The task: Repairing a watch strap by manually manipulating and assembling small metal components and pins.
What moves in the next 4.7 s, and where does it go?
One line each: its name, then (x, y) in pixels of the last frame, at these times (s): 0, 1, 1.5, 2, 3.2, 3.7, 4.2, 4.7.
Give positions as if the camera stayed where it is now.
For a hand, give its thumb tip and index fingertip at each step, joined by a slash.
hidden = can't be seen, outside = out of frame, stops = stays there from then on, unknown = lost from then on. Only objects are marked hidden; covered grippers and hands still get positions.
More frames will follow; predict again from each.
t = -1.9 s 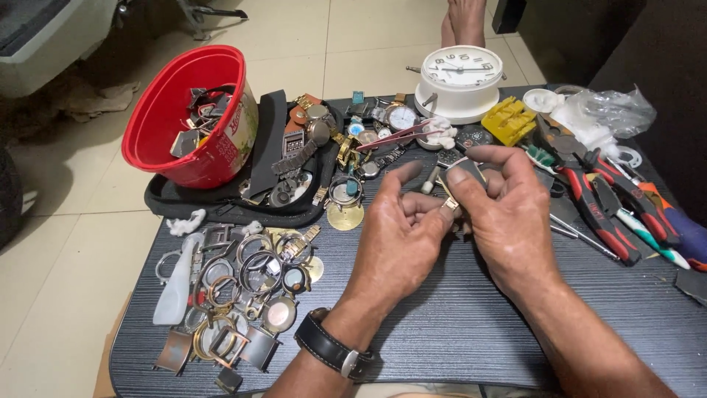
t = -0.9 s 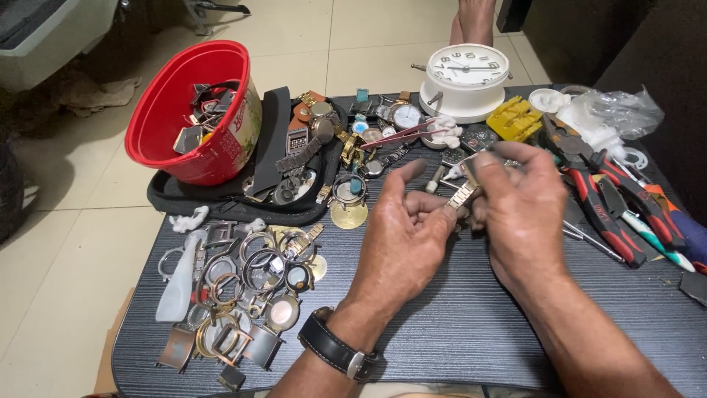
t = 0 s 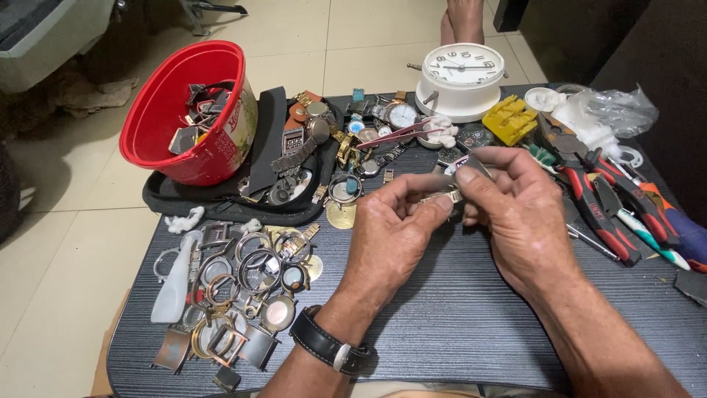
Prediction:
folded gray sandpaper piece: (475, 170) (470, 178) (456, 181) (466, 183) (470, 183) (489, 167) (476, 173) (469, 183)
gold metal watch strap piece: (451, 197) (428, 173) hidden hidden hidden (451, 185) (451, 182) (432, 183)
left hand: (445, 208)/(446, 186) (432, 188)/(440, 191) (439, 210)/(452, 212) (440, 207)/(453, 213) (445, 205)/(453, 208) (440, 200)/(454, 204) (443, 203)/(456, 204) (424, 191)/(429, 167)
right hand: (466, 177)/(471, 152) (454, 189)/(467, 162) (454, 183)/(465, 161) (452, 191)/(477, 151) (451, 184)/(480, 147) (479, 161)/(492, 144) (470, 172)/(483, 156) (467, 177)/(468, 157)

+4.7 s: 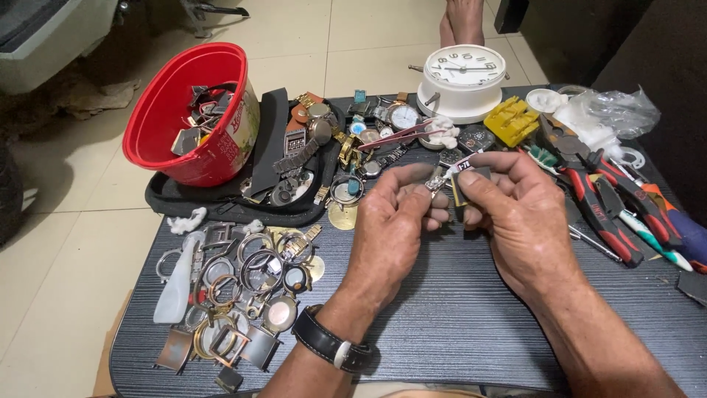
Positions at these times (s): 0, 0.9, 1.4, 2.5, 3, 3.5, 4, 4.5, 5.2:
folded gray sandpaper piece: (471, 185) (464, 198) (501, 204) (495, 204) (495, 204) (497, 198) (495, 199) (456, 222) (464, 200)
gold metal watch strap piece: (434, 185) (433, 181) (407, 181) (364, 217) stops
gold metal watch strap piece: (304, 240) (304, 240) (304, 240) (304, 240) hidden hidden hidden (436, 210) (444, 202)
left hand: (427, 193)/(431, 169) (434, 202)/(416, 160) (403, 191)/(409, 160) (279, 211)/(279, 214) (315, 245)/(304, 238) (308, 240)/(307, 240) (304, 162)/(298, 160) (434, 190)/(438, 183) (442, 210)/(456, 220)
right hand: (469, 178)/(470, 159) (457, 195)/(449, 169) (491, 199)/(492, 182) (481, 195)/(483, 184) (480, 197)/(482, 186) (485, 196)/(491, 175) (480, 196)/(496, 171) (457, 206)/(437, 192) (456, 198)/(458, 181)

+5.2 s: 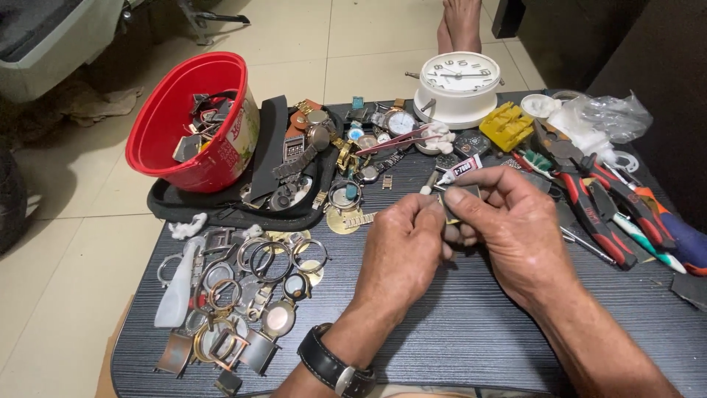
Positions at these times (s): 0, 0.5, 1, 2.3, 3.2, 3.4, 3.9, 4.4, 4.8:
folded gray sandpaper piece: (462, 201) (459, 198) (463, 198) (463, 195) (468, 194) (475, 182) (472, 191) (480, 184) (474, 182)
gold metal watch strap piece: (441, 203) (448, 208) (445, 211) (462, 217) (479, 183) (475, 202) (466, 194) (476, 200) (467, 195)
left hand: (439, 211)/(453, 220) (448, 219)/(469, 191) (450, 222)/(463, 212) (472, 223)/(447, 175) (467, 217)/(485, 206) (471, 217)/(485, 204) (469, 208)/(478, 204) (468, 212)/(484, 201) (465, 206)/(478, 196)
right hand: (454, 199)/(455, 182) (464, 190)/(467, 179) (461, 194)/(466, 171) (472, 190)/(486, 163) (471, 193)/(488, 156) (484, 175)/(492, 164) (477, 177)/(485, 174) (485, 171)/(491, 166) (476, 173)/(485, 161)

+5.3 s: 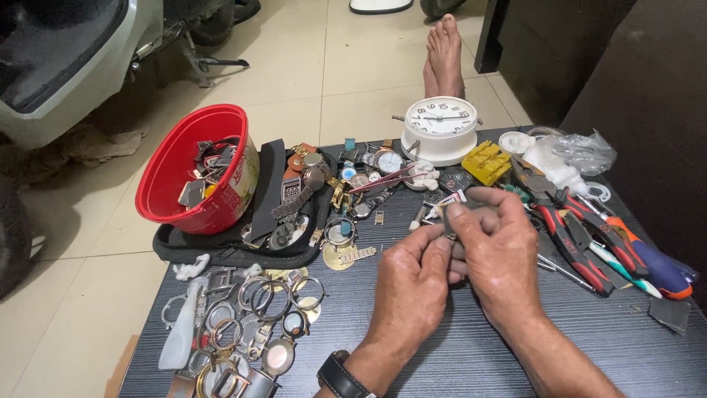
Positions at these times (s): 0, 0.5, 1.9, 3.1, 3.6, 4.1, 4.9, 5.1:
left hand: (448, 245)/(465, 235) (445, 246)/(454, 232) (450, 255)/(456, 230) (443, 248)/(455, 234) (448, 255)/(459, 238) (447, 250)/(459, 241) (448, 256)/(456, 239) (448, 257)/(449, 235)
right hand: (454, 213)/(470, 193) (454, 216)/(478, 192) (463, 205)/(474, 192) (452, 219)/(466, 186) (464, 205)/(470, 190) (448, 226)/(466, 189) (444, 227)/(465, 189) (454, 213)/(468, 195)

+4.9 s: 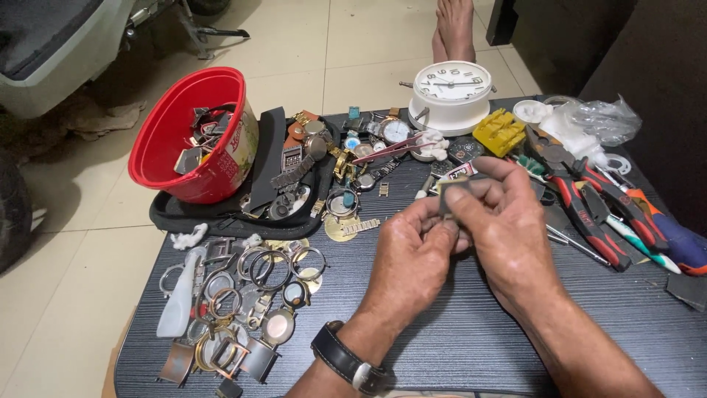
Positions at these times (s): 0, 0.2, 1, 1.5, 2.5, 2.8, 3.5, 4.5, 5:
folded gray sandpaper piece: (453, 197) (460, 186) (455, 193) (457, 188) (455, 195) (455, 196) (472, 188) stops
gold metal watch strap piece: (450, 219) (457, 215) (448, 214) (457, 214) (448, 217) (445, 215) (459, 219) (458, 215) (463, 213)
right hand: (452, 199)/(475, 160) (464, 184)/(479, 167) (455, 188)/(480, 164) (463, 174)/(480, 176) (456, 194)/(472, 160) (457, 198)/(470, 160) (470, 186)/(490, 168) (471, 189)/(487, 161) (475, 185)/(486, 161)

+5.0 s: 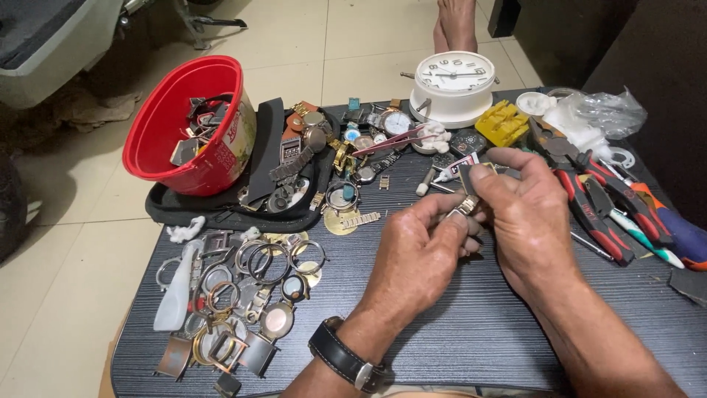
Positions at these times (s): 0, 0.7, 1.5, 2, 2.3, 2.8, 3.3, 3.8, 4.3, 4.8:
folded gray sandpaper piece: (475, 177) (485, 168) (465, 190) (478, 181) (475, 180) (467, 181) (470, 178) (466, 189) (467, 185) (465, 180)
gold metal watch strap piece: (465, 206) (459, 198) (443, 217) (461, 204) (463, 206) (454, 203) (459, 202) (452, 203) stops
left hand: (462, 223)/(472, 204) (457, 216)/(458, 196) (465, 216)/(465, 211) (462, 218)/(470, 210) (453, 209)/(466, 207) (441, 208)/(458, 203) (446, 208)/(460, 202) (442, 205)/(460, 203) (448, 213)/(460, 203) (446, 210)/(456, 203)
right hand: (477, 176)/(488, 152) (499, 166)/(494, 159) (471, 185)/(485, 180) (476, 179)/(497, 151) (476, 175)/(493, 151) (465, 183)/(484, 154) (468, 174)/(489, 151) (465, 186)/(490, 156) (464, 187)/(486, 153) (460, 180)/(480, 156)

